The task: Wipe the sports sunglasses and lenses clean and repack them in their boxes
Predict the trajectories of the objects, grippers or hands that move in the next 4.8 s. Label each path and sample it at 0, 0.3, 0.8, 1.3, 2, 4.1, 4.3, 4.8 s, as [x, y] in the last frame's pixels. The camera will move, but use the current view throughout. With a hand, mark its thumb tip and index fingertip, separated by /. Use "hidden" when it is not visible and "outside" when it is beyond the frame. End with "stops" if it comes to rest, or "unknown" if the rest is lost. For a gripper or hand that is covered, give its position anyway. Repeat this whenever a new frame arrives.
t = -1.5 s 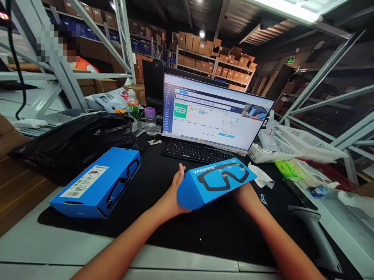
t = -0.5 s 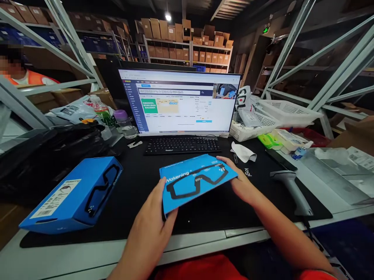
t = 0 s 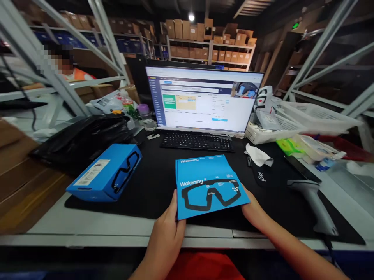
blue sunglasses box: [209, 185] [209, 183] [209, 183] [207, 181] [200, 171] [137, 147] [137, 147] [146, 146]
blue sunglasses box: [106, 172] [106, 172] [106, 172] [106, 172] [106, 172] [154, 198] [190, 197] [215, 185]
left hand: [179, 208]/[176, 185] [178, 213]/[178, 188] [175, 216]/[180, 193] [179, 218]/[171, 178] [181, 187]/[181, 157] [132, 229]/[94, 197] [165, 228]/[141, 200] [156, 155]/[167, 129]
right hand: [231, 186]/[227, 174] [228, 186]/[221, 180] [228, 185]/[223, 182] [222, 187]/[219, 180] [220, 181]/[219, 148] [174, 140]/[172, 141] [217, 174]/[199, 155] [237, 173]/[227, 157]

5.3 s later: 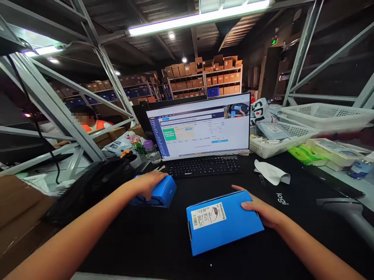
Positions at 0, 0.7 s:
blue sunglasses box: [155, 191] [144, 189]
left hand: [151, 198]/[168, 177] [215, 237]/[214, 194]
right hand: [241, 202]/[233, 186] [246, 216]/[233, 182]

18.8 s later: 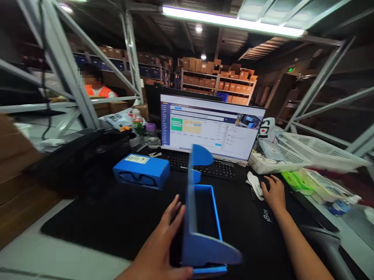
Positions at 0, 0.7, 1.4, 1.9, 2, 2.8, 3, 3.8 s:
right hand: [262, 183]/[263, 177] [196, 168]/[192, 160] [185, 168]/[186, 161] [192, 164]/[191, 162] [191, 164]/[191, 161] [219, 173]/[225, 164] [225, 181]/[233, 171] [231, 180]/[233, 170]

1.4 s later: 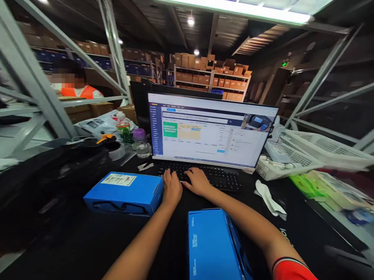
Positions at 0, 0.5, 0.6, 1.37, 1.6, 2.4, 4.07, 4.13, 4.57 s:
left hand: [175, 180]/[176, 172] [175, 179]/[174, 173] [176, 178]/[174, 173] [182, 177]/[177, 173] [183, 178]/[179, 172] [186, 181]/[183, 174] [191, 185]/[188, 176] stops
right hand: [183, 183]/[184, 174] [191, 177]/[190, 174] [191, 177]/[190, 173] [224, 186]/[230, 174] [232, 195]/[240, 182] [240, 195]/[241, 181] unknown

